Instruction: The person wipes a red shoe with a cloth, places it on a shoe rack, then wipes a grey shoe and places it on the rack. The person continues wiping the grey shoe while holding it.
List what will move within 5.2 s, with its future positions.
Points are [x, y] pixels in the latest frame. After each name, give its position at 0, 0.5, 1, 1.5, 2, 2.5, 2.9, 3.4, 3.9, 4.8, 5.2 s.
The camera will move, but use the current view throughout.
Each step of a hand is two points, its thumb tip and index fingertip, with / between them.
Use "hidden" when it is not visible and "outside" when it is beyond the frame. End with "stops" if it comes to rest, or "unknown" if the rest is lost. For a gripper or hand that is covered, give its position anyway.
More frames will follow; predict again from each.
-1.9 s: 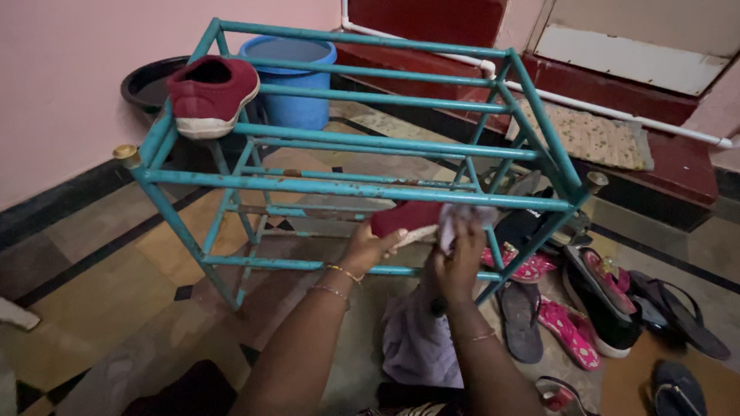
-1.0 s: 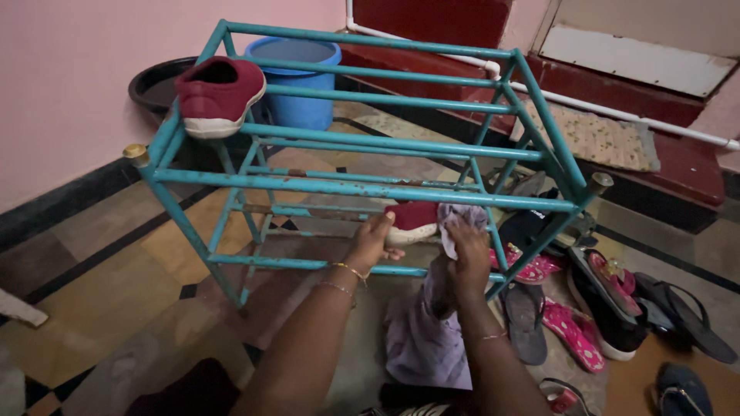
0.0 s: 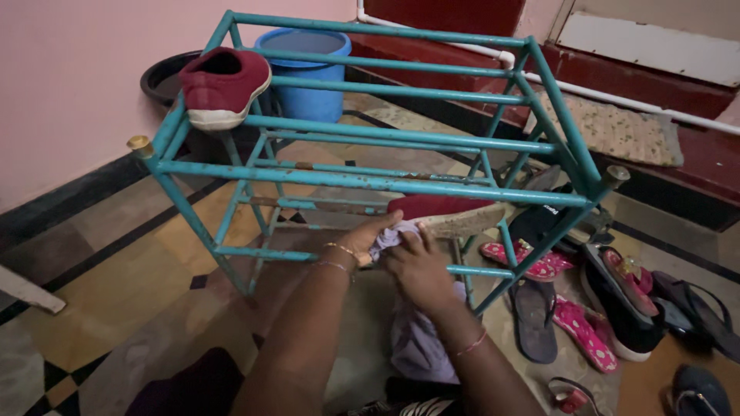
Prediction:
red slip-on shoe with white sole: [446, 215] [433, 210] [419, 206] [436, 223] [428, 235] [436, 232] [446, 218] [432, 210] [436, 227] [409, 238] [413, 249]
lavender cloth: [421, 324] [416, 322] [420, 321] [443, 318] [433, 322] [438, 317] [425, 318] [419, 317] [436, 314] [437, 317] [436, 324]
left hand: [397, 214]/[408, 227] [389, 206]/[401, 213] [375, 203]/[393, 202] [409, 243]/[402, 203] [429, 263]/[412, 217] [424, 262]/[415, 216] [428, 258]/[414, 224] [386, 209]/[404, 205] [419, 254]/[416, 207] [407, 230]/[421, 228] [411, 236]/[420, 228]
right hand: [391, 271]/[382, 258] [389, 273]/[376, 255] [426, 249]/[416, 234] [482, 226]/[499, 206] [454, 247]/[447, 223] [467, 239]/[469, 207] [431, 256]/[410, 245] [417, 264]/[400, 250] [464, 224]/[484, 205] [463, 231]/[466, 211] [470, 231]/[465, 209]

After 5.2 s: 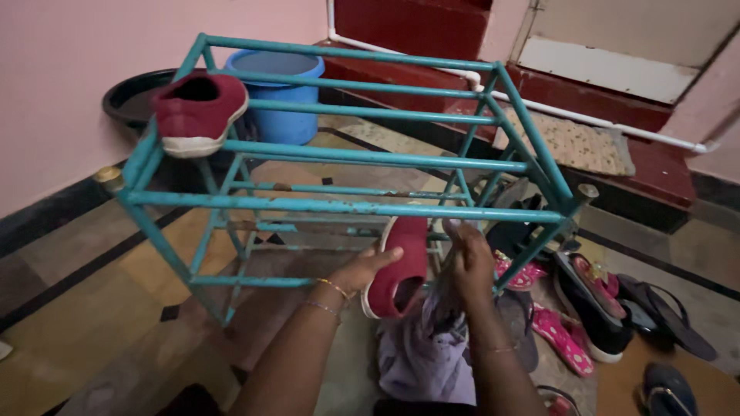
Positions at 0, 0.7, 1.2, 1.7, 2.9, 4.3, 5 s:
red slip-on shoe with white sole: [399, 263] [399, 260] [357, 225] [382, 214] [396, 253] [394, 264] [379, 233]
lavender cloth: [425, 340] [417, 351] [417, 337] [407, 332] [420, 335] [414, 347] [426, 324]
left hand: [397, 251]/[405, 242] [398, 246]/[412, 245] [338, 211]/[327, 202] [392, 240]/[348, 203] [389, 236]/[395, 219] [390, 239]/[406, 235] [354, 217]/[364, 208]
right hand: [456, 244]/[450, 223] [425, 239]/[426, 223] [414, 278]/[402, 262] [400, 277]/[391, 258] [431, 254]/[434, 241] [415, 248]/[423, 220] [453, 249]/[450, 238]

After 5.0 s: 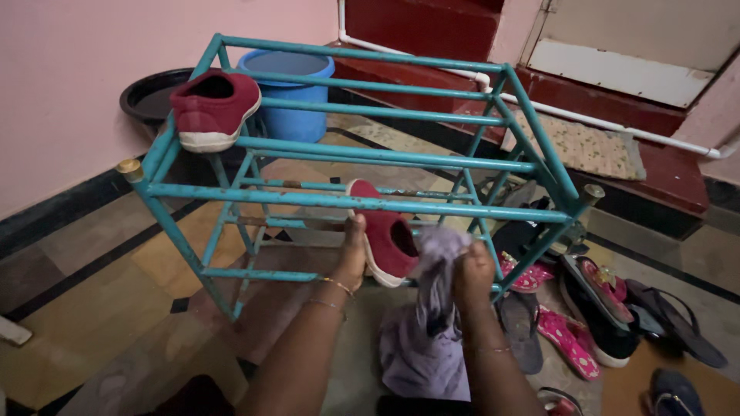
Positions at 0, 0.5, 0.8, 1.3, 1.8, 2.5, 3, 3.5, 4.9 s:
red slip-on shoe with white sole: [383, 233] [375, 217] [382, 221] [414, 236] [412, 235] [424, 245] [418, 251] [414, 245] [415, 230]
lavender cloth: [428, 324] [405, 335] [411, 333] [429, 327] [431, 330] [429, 336] [424, 330] [420, 340] [419, 330]
left hand: [358, 217]/[368, 209] [355, 213]/[361, 211] [358, 216]/[345, 209] [399, 259]/[374, 205] [397, 256]/[393, 224] [399, 252]/[402, 238] [404, 277]/[402, 232] [403, 269]/[402, 236] [383, 237]/[391, 232]
right hand: [455, 250]/[452, 239] [382, 284]/[374, 270] [414, 257]/[424, 239] [471, 241]/[471, 226] [465, 242]/[467, 228] [464, 253]/[468, 235] [454, 257]/[458, 237] [446, 254]/[449, 229] [444, 258]/[445, 240]

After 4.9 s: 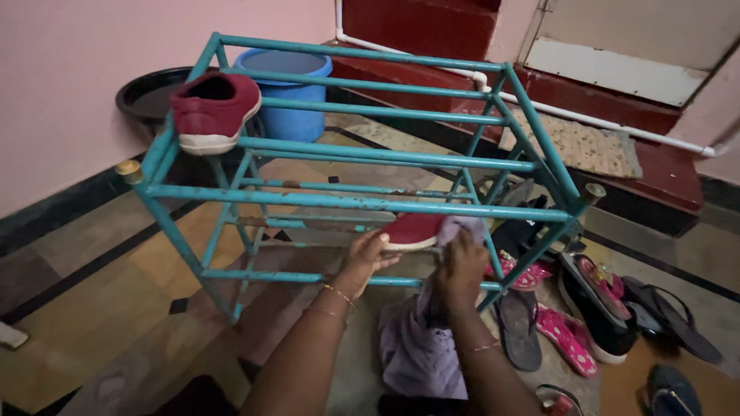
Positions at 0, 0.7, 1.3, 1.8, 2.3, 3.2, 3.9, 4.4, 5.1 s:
red slip-on shoe with white sole: [416, 230] [413, 229] [414, 230] [414, 233] [439, 234] [426, 241] [430, 247] stops
lavender cloth: [421, 330] [410, 333] [419, 333] [418, 332] [421, 330] [421, 337] [430, 334] [429, 335] [436, 332]
left hand: [384, 237]/[392, 232] [379, 234]/[392, 236] [381, 233]/[394, 235] [382, 235]/[397, 237] [417, 278]/[405, 230] [410, 271]/[391, 235] [410, 268]/[398, 236] [412, 267]/[399, 239] [418, 274]/[401, 241]
right hand: [445, 259]/[447, 240] [414, 271]/[411, 244] [430, 266]/[423, 247] [416, 258]/[442, 229] [454, 248]/[447, 228] [432, 266]/[429, 252] [459, 254]/[461, 234] [460, 257]/[457, 241] [473, 255]/[472, 233]

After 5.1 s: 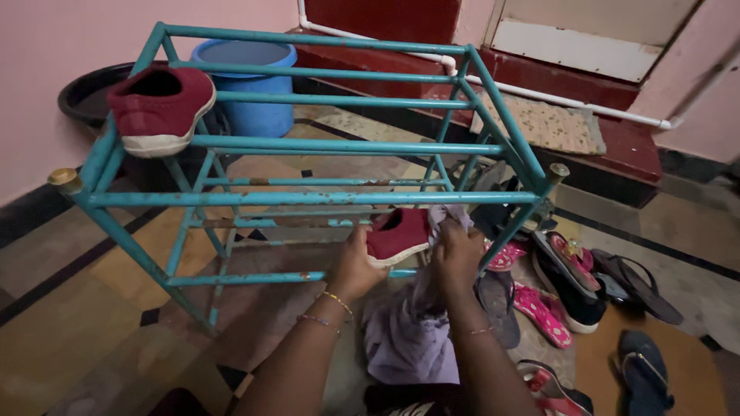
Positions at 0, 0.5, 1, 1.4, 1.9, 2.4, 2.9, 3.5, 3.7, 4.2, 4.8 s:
red slip-on shoe with white sole: [402, 236] [393, 233] [390, 239] [345, 359] outside [189, 94] [191, 114] stops
red slip-on shoe with white sole: [161, 109] [161, 109] [161, 109] [161, 109] [161, 109] [161, 109] [168, 110] [178, 113] [184, 110] [174, 109] [163, 105]
lavender cloth: [412, 319] [396, 323] [396, 327] [418, 222] stops
left hand: [390, 262]/[371, 230] [388, 258]/[366, 228] [378, 265]/[355, 232] [340, 368]/[322, 300] [275, 153]/[238, 92] [291, 149]/[264, 85] [242, 130]/[246, 101] [207, 165]/[152, 75] [206, 164]/[156, 79] [222, 173]/[172, 78] [216, 166]/[220, 108]
right hand: [443, 239]/[440, 217] [407, 247]/[405, 229] [433, 239]/[453, 216] [412, 235]/[419, 218] stops

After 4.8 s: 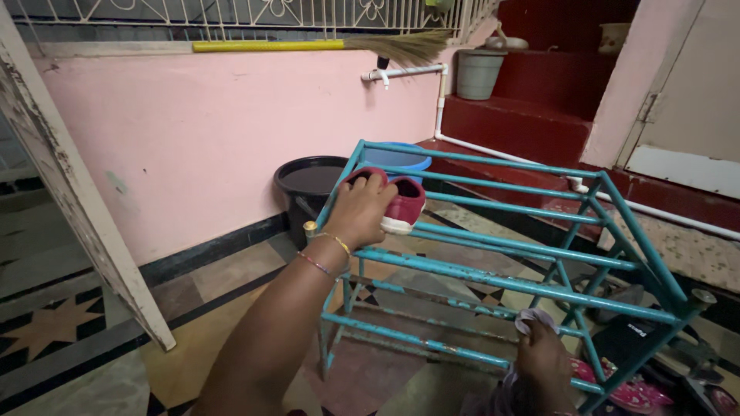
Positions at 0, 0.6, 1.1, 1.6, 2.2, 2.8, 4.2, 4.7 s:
lavender cloth: [531, 324] [529, 323] [531, 325] [531, 326] [520, 354] [504, 375] outside outside
left hand: [378, 234]/[392, 195] [394, 234]/[398, 190] [371, 225]/[362, 186] [390, 236]/[384, 177] [401, 227]/[397, 188] [460, 259]/[457, 242] [507, 346]/[493, 341] [507, 346]/[495, 339]
right hand: [526, 333]/[531, 318] [525, 332]/[528, 318] [526, 334]/[528, 319] [527, 333]/[530, 318] [523, 330]/[526, 319] [522, 327]/[525, 313] outside outside

